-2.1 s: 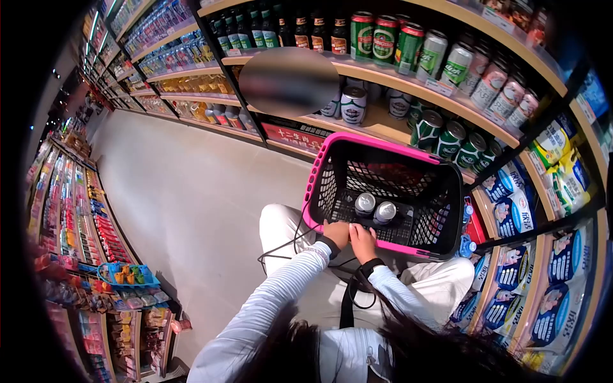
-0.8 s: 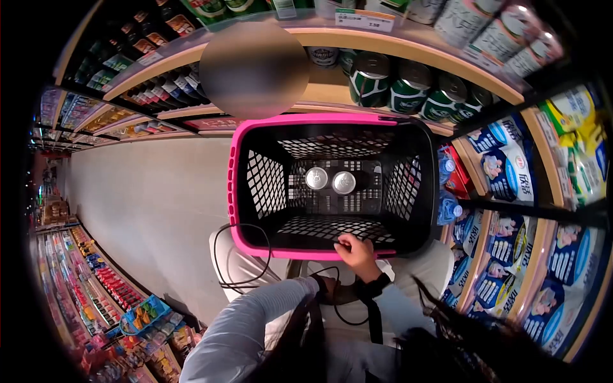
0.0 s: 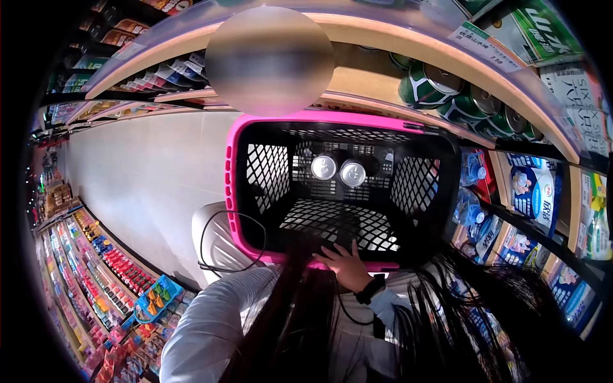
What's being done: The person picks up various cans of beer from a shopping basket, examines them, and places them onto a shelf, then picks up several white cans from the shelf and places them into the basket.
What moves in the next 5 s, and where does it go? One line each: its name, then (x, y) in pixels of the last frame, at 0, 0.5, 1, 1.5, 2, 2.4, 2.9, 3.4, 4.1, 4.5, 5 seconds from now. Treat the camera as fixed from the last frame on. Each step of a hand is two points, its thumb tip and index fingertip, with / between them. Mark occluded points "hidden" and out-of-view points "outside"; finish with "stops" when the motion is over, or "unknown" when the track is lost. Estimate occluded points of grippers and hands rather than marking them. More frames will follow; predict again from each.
large white beer can with green pattern: (279, 61) (279, 61) (279, 61) (279, 61) (277, 54) (284, 59) (287, 207) (295, 333) (309, 331) (308, 304) (308, 295)
right hand: (336, 268)/(316, 255) (300, 260)/(279, 250) (301, 249)/(297, 231) (281, 126)/(311, 93) (254, 67)/(288, 30) (258, 73)/(290, 36) (268, 266)/(313, 222) outside/(320, 368) outside/(335, 367) (297, 357)/(333, 330) (303, 347)/(332, 316)

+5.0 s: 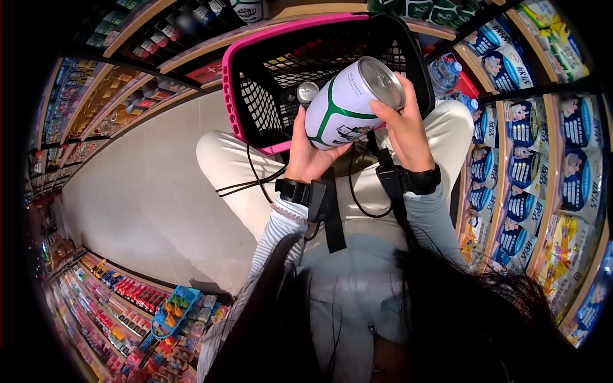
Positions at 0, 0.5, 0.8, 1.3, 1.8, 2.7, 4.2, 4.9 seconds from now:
large white beer can with green pattern: (353, 103) (360, 105) (363, 106) (359, 109) (357, 51) (364, 82) (362, 88) (362, 88)
right hand: (373, 103)/(385, 74) (386, 104)/(394, 75) (390, 111)/(399, 77) (390, 122)/(399, 76) (363, 47)/(383, 36) (355, 85)/(377, 75) (357, 24)/(350, 31) outside

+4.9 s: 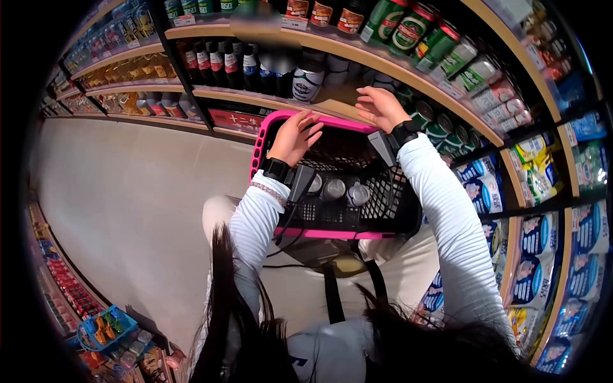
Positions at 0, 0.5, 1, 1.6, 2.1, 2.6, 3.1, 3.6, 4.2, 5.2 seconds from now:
large white beer can with green pattern: (307, 81) (302, 79) (305, 83) (348, 115) (396, 219) (413, 235) (417, 241) (428, 248) (392, 223) (322, 193)
left hand: (303, 112)/(313, 111) (285, 107)/(294, 107) (287, 113)/(297, 112) (294, 123)/(312, 127) (345, 196)/(369, 197) (368, 225)/(390, 226) (374, 229)/(394, 233) unknown
right hand: (361, 88)/(359, 89) (300, 76)/(314, 73) (304, 80)/(318, 73) (368, 119)/(390, 103) (429, 239)/(442, 200) (462, 244)/(452, 211) (455, 253)/(453, 216) (446, 259)/(455, 219) (411, 249)/(427, 201) (315, 199)/(333, 185)

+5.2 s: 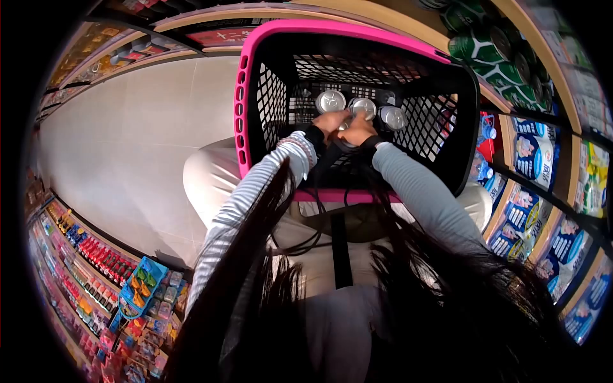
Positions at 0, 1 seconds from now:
large white beer can with green pattern: (345, 124) (326, 126)
left hand: (346, 109)/(345, 118) (333, 124)/(326, 122)
right hand: (334, 136)/(360, 114) (316, 139)/(335, 124)

